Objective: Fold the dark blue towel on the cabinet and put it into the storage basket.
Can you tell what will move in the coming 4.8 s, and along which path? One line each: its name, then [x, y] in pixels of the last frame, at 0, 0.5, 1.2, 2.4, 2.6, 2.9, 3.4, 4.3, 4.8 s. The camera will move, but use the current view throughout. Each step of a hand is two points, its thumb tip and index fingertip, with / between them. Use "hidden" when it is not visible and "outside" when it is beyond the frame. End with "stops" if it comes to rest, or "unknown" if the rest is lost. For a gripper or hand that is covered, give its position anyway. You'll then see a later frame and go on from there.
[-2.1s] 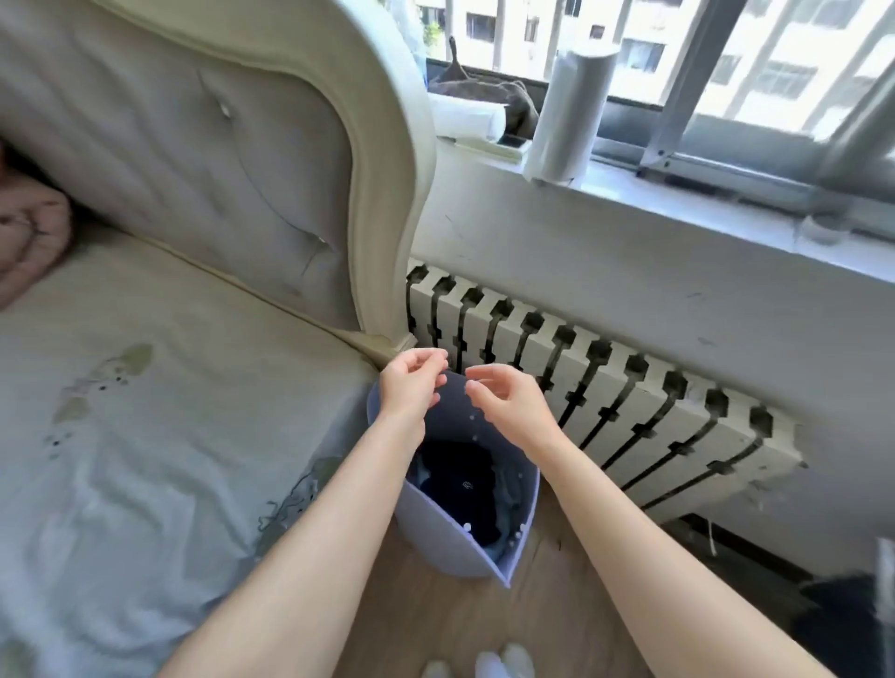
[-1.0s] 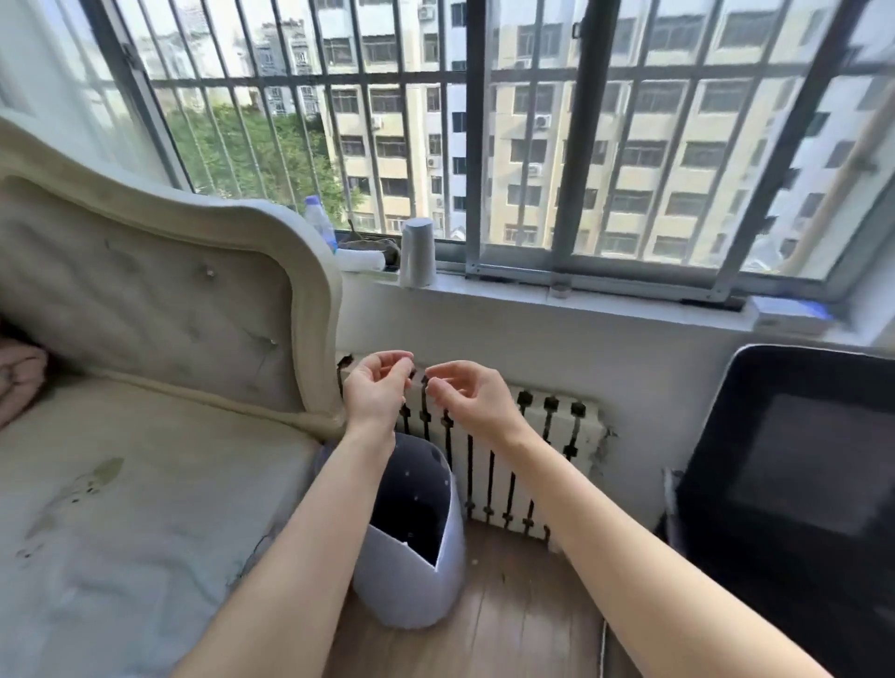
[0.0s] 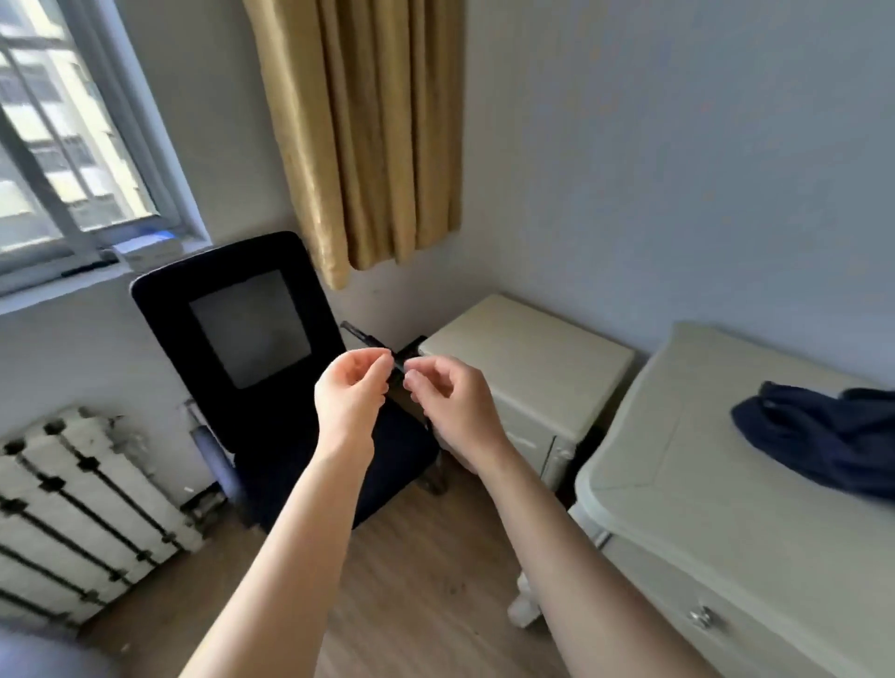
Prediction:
dark blue towel: [846, 436] [846, 436] [846, 436] outside outside outside outside outside outside
left hand: [387, 351]/[392, 351] [698, 358]/[706, 358] [859, 387]/[872, 388] outside outside outside outside outside outside
right hand: [409, 372]/[404, 365] [704, 389]/[689, 380] [877, 412]/[863, 402] outside outside outside outside outside outside

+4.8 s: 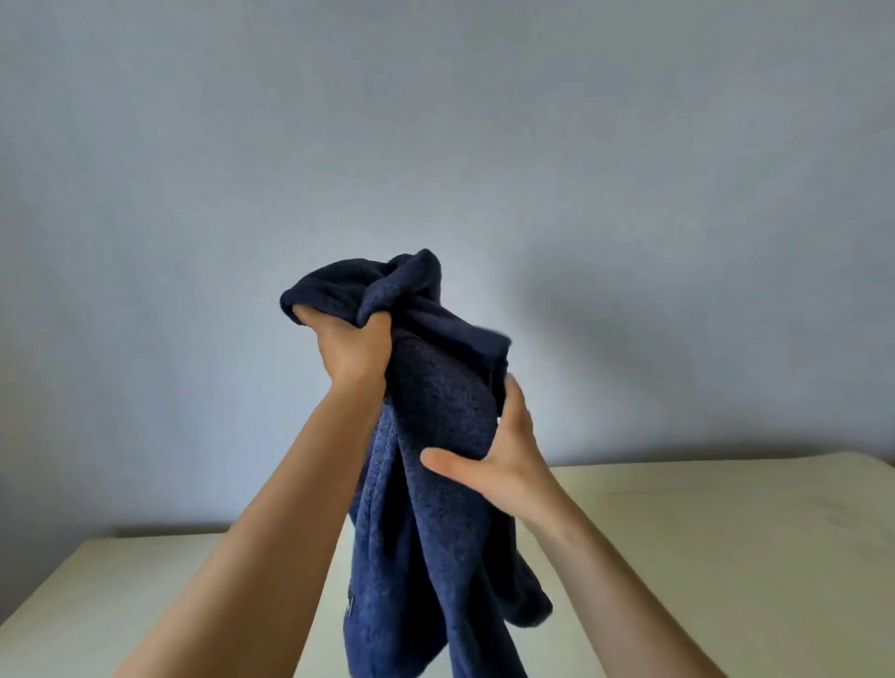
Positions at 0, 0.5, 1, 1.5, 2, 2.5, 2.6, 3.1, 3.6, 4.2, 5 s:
dark blue towel: [434, 419] [436, 339] [417, 322] [380, 324] [349, 317] [187, 366] [149, 374] outside outside hidden hidden
left hand: [380, 308]/[302, 292] [380, 238]/[355, 272] [359, 343]/[374, 369] [365, 348]/[397, 344] [325, 330]/[352, 330] [229, 412]/[261, 409] [195, 433]/[202, 439] outside outside unknown
right hand: [419, 453]/[491, 370] [423, 427]/[452, 394] [475, 326]/[472, 322] [421, 319]/[421, 320] [468, 351]/[400, 405] [323, 372]/[292, 392] [297, 377]/[289, 396] [132, 365]/[86, 409] outside unknown

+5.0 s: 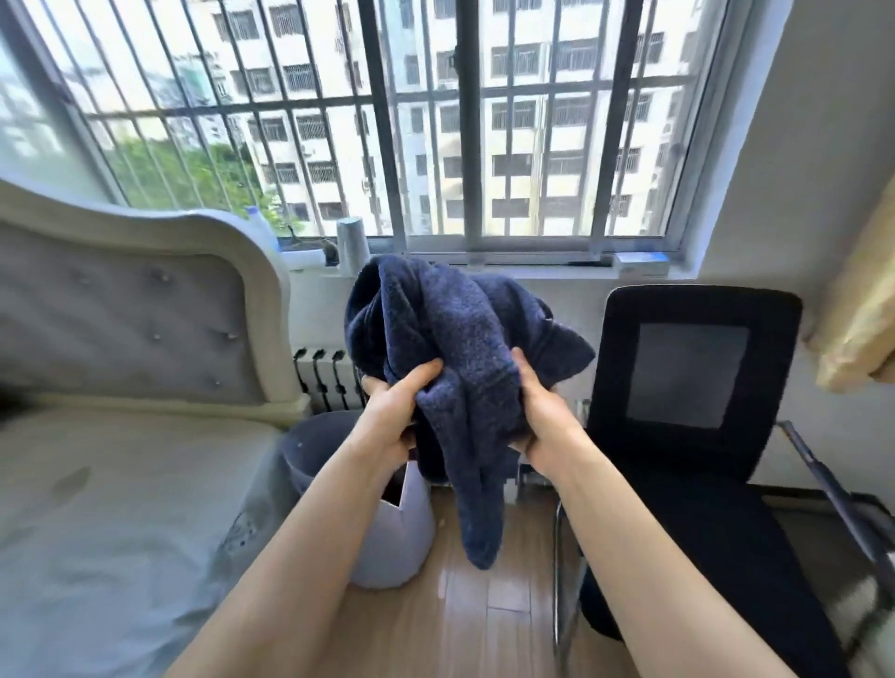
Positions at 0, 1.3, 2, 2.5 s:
dark blue towel: [459, 363] [333, 381] [352, 441] [360, 462]
left hand: [447, 362]/[415, 371] [324, 369]/[313, 389] [346, 439]/[332, 451] [353, 459]/[343, 472]
right hand: [506, 344]/[500, 368] [356, 369]/[355, 384] [371, 426]/[376, 436] [373, 442]/[380, 451]

